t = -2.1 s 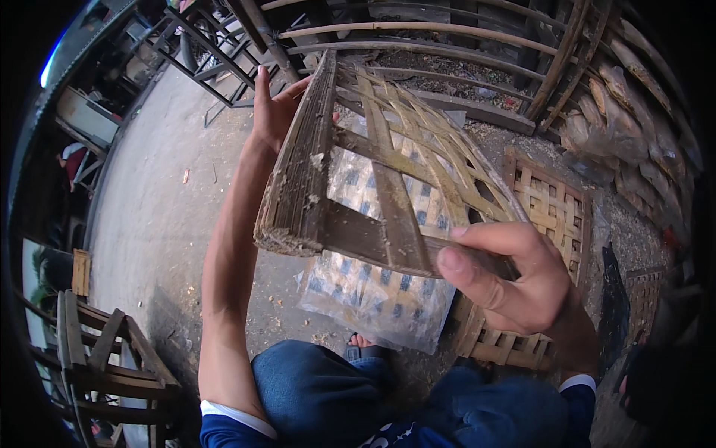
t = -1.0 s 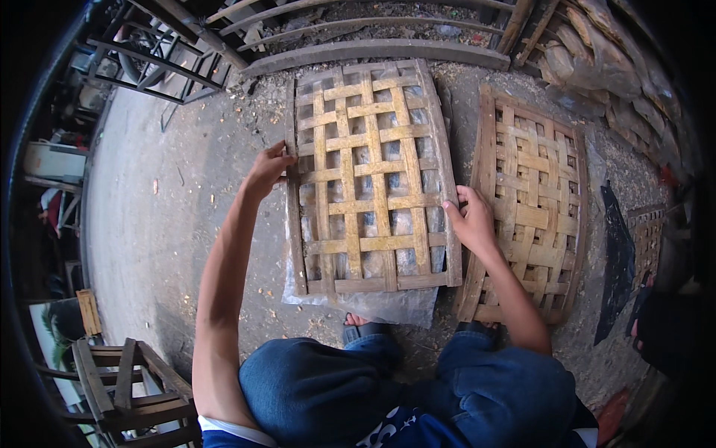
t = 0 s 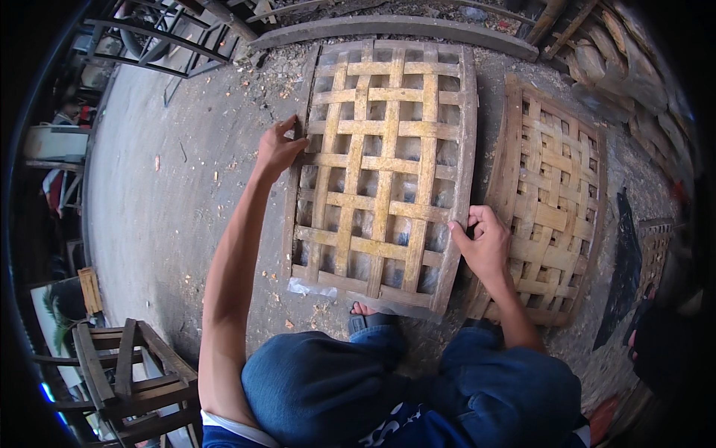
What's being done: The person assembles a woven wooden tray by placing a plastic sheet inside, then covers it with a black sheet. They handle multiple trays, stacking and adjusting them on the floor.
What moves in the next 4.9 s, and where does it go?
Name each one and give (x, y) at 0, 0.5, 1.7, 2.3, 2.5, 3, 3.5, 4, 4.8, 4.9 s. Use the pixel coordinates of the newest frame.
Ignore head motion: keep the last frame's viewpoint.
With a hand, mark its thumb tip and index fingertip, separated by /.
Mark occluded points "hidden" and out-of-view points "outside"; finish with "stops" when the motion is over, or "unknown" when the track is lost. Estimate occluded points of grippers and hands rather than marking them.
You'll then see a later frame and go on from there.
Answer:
left hand: (304, 141)/(294, 116) (301, 148)/(292, 128) (383, 276)/(385, 261) (382, 279)/(382, 263) (384, 277)/(386, 259) (380, 275)/(383, 261) stops
right hand: (452, 225)/(468, 216) (452, 224)/(465, 217) (476, 80)/(477, 43) (375, 276)/(344, 245) (412, 116)/(400, 86) (466, 151)/(450, 126) (525, 95)/(525, 67) (463, 165)/(449, 140) (463, 143)/(467, 126) (463, 142)/(468, 130)

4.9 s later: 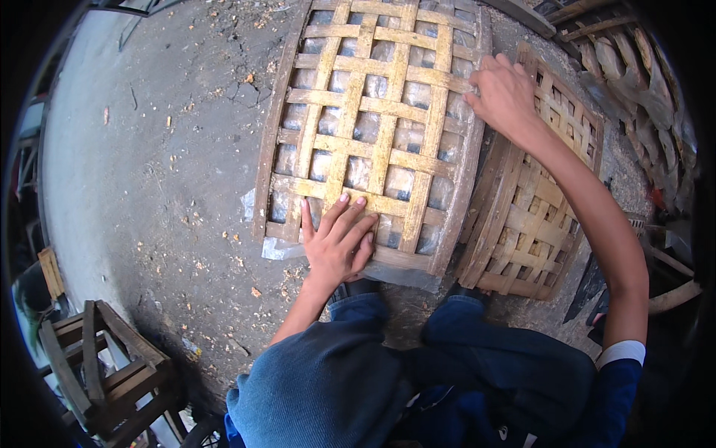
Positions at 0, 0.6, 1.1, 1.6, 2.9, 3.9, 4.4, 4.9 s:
left hand: (367, 232)/(373, 217) (369, 231)/(376, 216) (367, 232)/(374, 217) (362, 232)/(367, 213) (286, 107)/(287, 98) (271, 187)/(265, 161) (272, 195)/(274, 175) (266, 193)/(264, 190)
right hand: (474, 97)/(479, 86) (479, 89)/(481, 88) (570, 74)/(571, 55) (473, 113)/(459, 84) stops

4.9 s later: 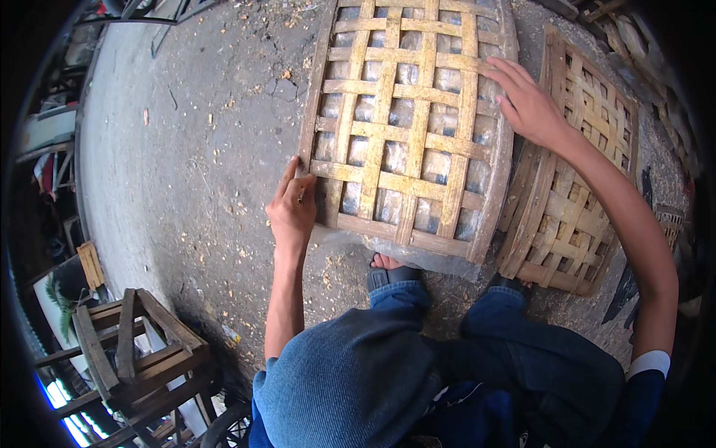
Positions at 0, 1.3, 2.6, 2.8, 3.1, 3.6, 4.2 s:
left hand: (306, 181)/(305, 177) (397, 197)/(388, 160) (395, 197)/(386, 164) stops
right hand: (505, 95)/(490, 69) (522, 70)/(526, 38) (462, 156)/(439, 117) (499, 94)/(490, 57) (562, 52)/(564, 28) (502, 159)/(480, 130) (509, 154)/(495, 129)

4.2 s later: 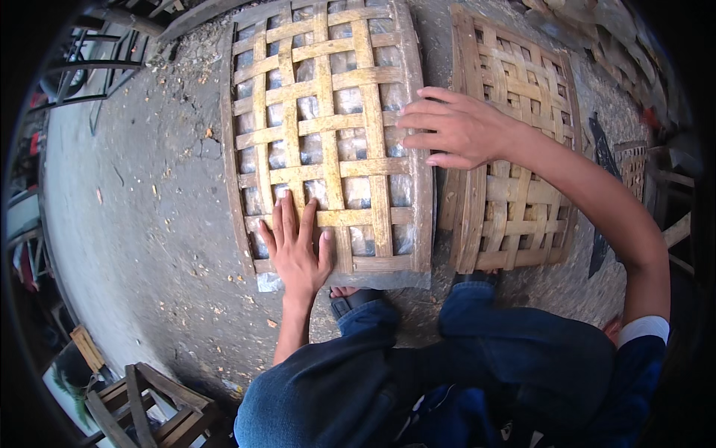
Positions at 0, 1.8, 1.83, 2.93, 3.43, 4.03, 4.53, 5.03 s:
right hand: (432, 155)/(411, 134) (429, 123)/(422, 117) (431, 125)/(424, 120) (435, 201)/(434, 195) (425, 206)/(429, 202) (444, 93)/(441, 84) (466, 32)/(463, 26) (461, 46)/(460, 39)

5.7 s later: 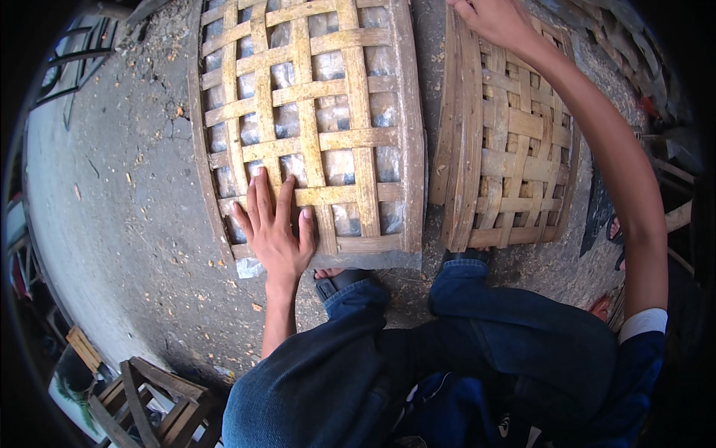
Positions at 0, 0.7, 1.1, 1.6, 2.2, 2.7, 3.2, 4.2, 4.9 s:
right hand: outside/(455, 0) (449, 10)/outside (431, 120)/(381, 121) (440, 18)/outside (409, 38)/(430, 3) (382, 111)/(408, 101) (380, 107)/(417, 97) (382, 102)/(423, 74) (381, 103)/(420, 71)

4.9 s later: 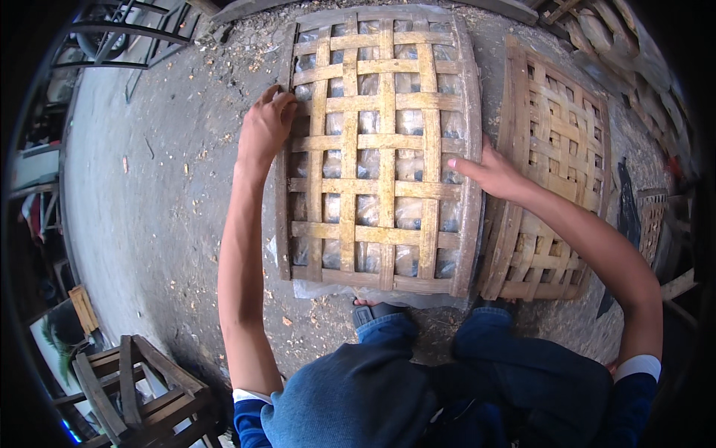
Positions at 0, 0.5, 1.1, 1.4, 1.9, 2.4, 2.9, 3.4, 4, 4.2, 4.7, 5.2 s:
left hand: (290, 104)/(290, 96) (220, 114)/(237, 114) (313, 190)/(299, 163) (327, 196)/(307, 165) (326, 198)/(304, 169) (328, 196)/(309, 166) (327, 195)/(307, 165) (325, 192)/(308, 163) stops
right hand: (447, 160)/(480, 133) (450, 162)/(484, 134) (460, 133)/(489, 115) (476, 56)/(483, 38) (449, 35)/(471, 3) (457, 34)/outside (451, 114)/(441, 73) (478, 134)/(463, 120) (479, 158)/(479, 154) (474, 181)/(477, 176) (471, 216)/(476, 207) (464, 230)/(470, 229)

